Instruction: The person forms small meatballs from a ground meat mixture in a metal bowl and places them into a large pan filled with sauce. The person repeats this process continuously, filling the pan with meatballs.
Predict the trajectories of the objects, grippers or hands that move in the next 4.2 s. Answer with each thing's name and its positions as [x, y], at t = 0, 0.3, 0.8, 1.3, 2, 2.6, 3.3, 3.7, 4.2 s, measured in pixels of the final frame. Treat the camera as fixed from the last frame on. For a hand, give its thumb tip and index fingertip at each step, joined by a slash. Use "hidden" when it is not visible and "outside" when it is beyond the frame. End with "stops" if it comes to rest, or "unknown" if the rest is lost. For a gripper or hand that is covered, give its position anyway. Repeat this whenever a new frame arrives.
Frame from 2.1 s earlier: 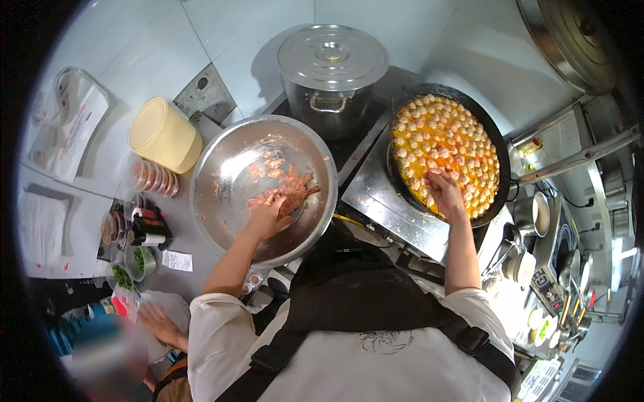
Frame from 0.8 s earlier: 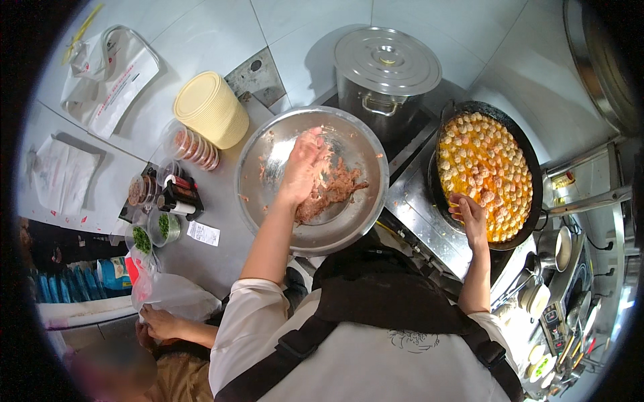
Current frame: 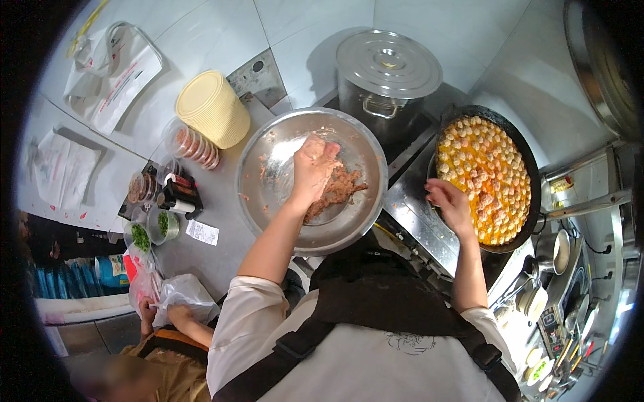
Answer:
pink ground meat mixture: [328, 185] [320, 188] [331, 186] [335, 188] [336, 180] [332, 181] [303, 197] [329, 185] [329, 192]
small raw meatball: [315, 148] [356, 169] [469, 202] hidden hidden hidden hidden hidden hidden
small raw meatball: hidden hidden hidden hidden hidden hidden [364, 177] [465, 207] [503, 210]
left hand: [334, 150]/[328, 148] [361, 176]/[360, 169] [321, 197]/[322, 178] [324, 186]/[322, 184] [332, 150]/[332, 147] [326, 146]/[321, 145] [361, 185]/[360, 182] [319, 190]/[307, 175] [310, 184]/[308, 183]
right hand: [433, 189]/[430, 181] [353, 177]/[353, 153] [471, 197]/[467, 195] [504, 185]/[503, 181] [373, 230]/[374, 218] [409, 225]/[407, 216] [360, 182]/[359, 167] [468, 203]/[466, 198] [519, 202]/[505, 198]

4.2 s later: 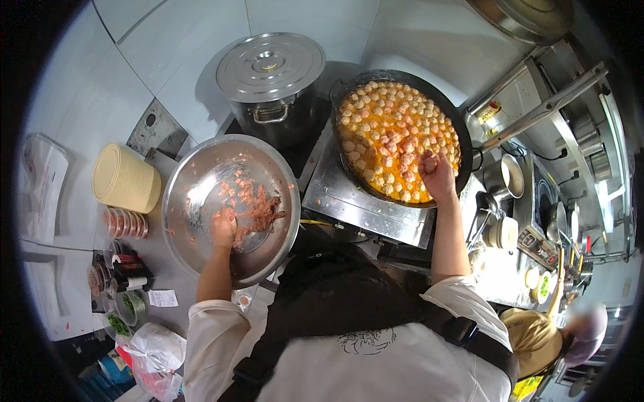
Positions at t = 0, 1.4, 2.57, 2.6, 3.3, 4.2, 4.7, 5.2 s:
large steel mixing bowl: [230, 211] [219, 218] [210, 222] stops
pink ground meat mixture: [254, 214] [235, 217] [246, 213] [251, 214] [231, 216] [225, 215] [232, 213] [215, 238]
small raw meatball: hidden [199, 200] [424, 151] [430, 151] hidden hidden hidden hidden
small raw meatball: hidden hidden hidden hidden hidden [192, 195] [214, 191] [305, 178]
left hand: [233, 214]/[231, 214] [208, 189]/[208, 188] [261, 213]/[258, 200] [265, 214]/[262, 200] [222, 191]/[229, 191] [203, 187]/[200, 182] [229, 184]/[227, 187] [266, 209]/[264, 207]
right hand: [444, 148]/[427, 150] [275, 221]/[281, 198] [413, 147]/[411, 146] [423, 147]/[423, 145] [419, 149]/[414, 144] [370, 170]/[367, 162] [303, 181]/[295, 163] [301, 169]/[297, 167]

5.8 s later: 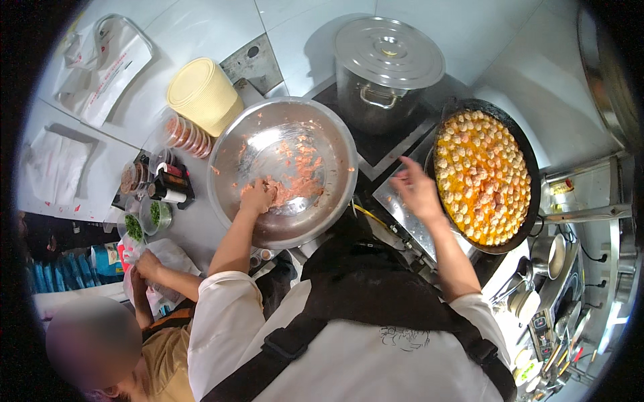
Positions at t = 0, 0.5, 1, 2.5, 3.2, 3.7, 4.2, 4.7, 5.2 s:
pink ground meat mixture: [287, 188] [316, 182] [300, 179] stops
small raw meatball: hidden hidden hidden hidden hidden hidden [271, 144] [286, 145] [360, 175]
left hand: [275, 188]/[264, 180] [328, 169]/[320, 167] [285, 145]/[288, 142] [334, 169]/[334, 159] [315, 161]/[313, 163] [294, 140]/[291, 140] [285, 137]/[286, 134] [304, 144]/[303, 148] [346, 183]/[347, 174]
right hand: [396, 182]/[403, 161] [335, 182]/[347, 172] [359, 190]/[363, 177] [352, 155]/[347, 151] [534, 189]/[532, 186] [477, 175]/[470, 168] [470, 177]/[462, 172] [425, 172]/[422, 162] [363, 171]/[361, 164]

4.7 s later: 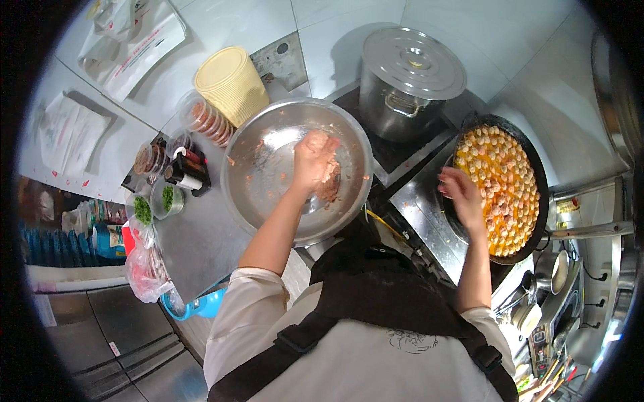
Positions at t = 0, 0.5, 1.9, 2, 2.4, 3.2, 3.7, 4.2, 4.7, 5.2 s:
large steel mixing bowl: [297, 172] [297, 172] [297, 172] [297, 172] [297, 172] [297, 172] [297, 172] [314, 163] [326, 161] [298, 171]
pink ground meat mixture: [326, 177] [325, 178] [328, 178] [325, 177] [324, 177] [329, 177] [323, 173] [310, 188] [308, 169] [330, 178]
small raw meatball: [316, 140] [385, 176] hidden hidden hidden hidden hidden hidden hidden hidden
left hand: [334, 141]/[332, 145] [370, 184]/[371, 175] [320, 135]/[322, 133] [312, 131]/[315, 129] [317, 132]/[317, 130] [357, 168]/[356, 160] [331, 186]/[336, 171] [330, 189]/[331, 184] [318, 148]/[326, 149] [298, 130]/[320, 131]
right hand: [447, 178]/[444, 169] [389, 173]/[386, 166] [486, 196]/[481, 187] [486, 196]/[481, 189] [479, 198]/[474, 191] [381, 154]/[376, 149] [515, 185]/[512, 185] [334, 194]/[348, 180] [344, 194]/[350, 185] [349, 191]/[349, 184]

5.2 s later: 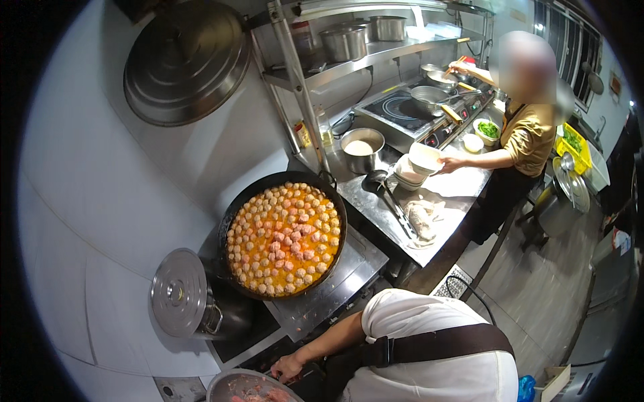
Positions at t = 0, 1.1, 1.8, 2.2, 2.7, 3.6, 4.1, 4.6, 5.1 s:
pink ground meat mixture: [270, 394] [262, 397] [270, 399] [280, 392] [282, 393] outside outside outside [248, 400]
small raw meatball: hidden hidden [240, 387] [271, 258] hidden hidden hidden hidden hidden
left hand: outside/[229, 398] outside [245, 382]/[244, 378] [250, 392]/[245, 389] [290, 391]/[283, 385] outside/[224, 400] outside outside [247, 386]/[240, 381]
right hand: [281, 382]/[277, 378] [302, 357]/[296, 358] [244, 393]/[227, 390] [265, 251]/[264, 257] [288, 372]/[285, 364] [289, 352]/[284, 350] [292, 346]/[288, 344] [292, 344]/[288, 342] [240, 393]/[225, 393]

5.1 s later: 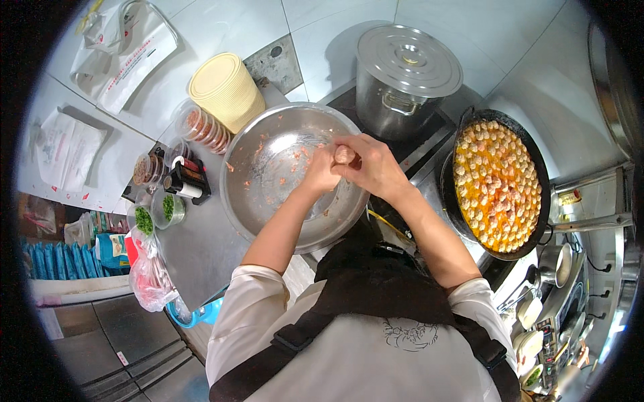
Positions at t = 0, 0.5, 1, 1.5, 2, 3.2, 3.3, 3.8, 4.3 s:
pink ground meat mixture: [328, 163] [308, 162] [308, 169] [314, 158] [311, 153] [315, 162] [313, 160] [329, 171] [303, 156]
small raw meatball: [344, 154] [483, 184] hidden hidden hidden hidden hidden hidden hidden
small raw meatball: hidden hidden hidden hidden [291, 134] [487, 171] [494, 175] hidden hidden
left hand: [348, 161]/[352, 151] [322, 162]/[319, 152] [315, 176]/[316, 170] [309, 135]/[309, 137] [306, 127]/[309, 128] [326, 160]/[327, 153] [322, 162]/[323, 153] [340, 176]/[340, 167] [297, 151]/[303, 147]
right hand: [347, 159]/[342, 139] [487, 178]/[483, 174] [528, 172]/[526, 172] [476, 179]/[471, 175] [470, 184]/[461, 180] [484, 158]/[477, 158] [493, 161]/[488, 162] [417, 185]/[419, 171] [383, 192]/[385, 177]

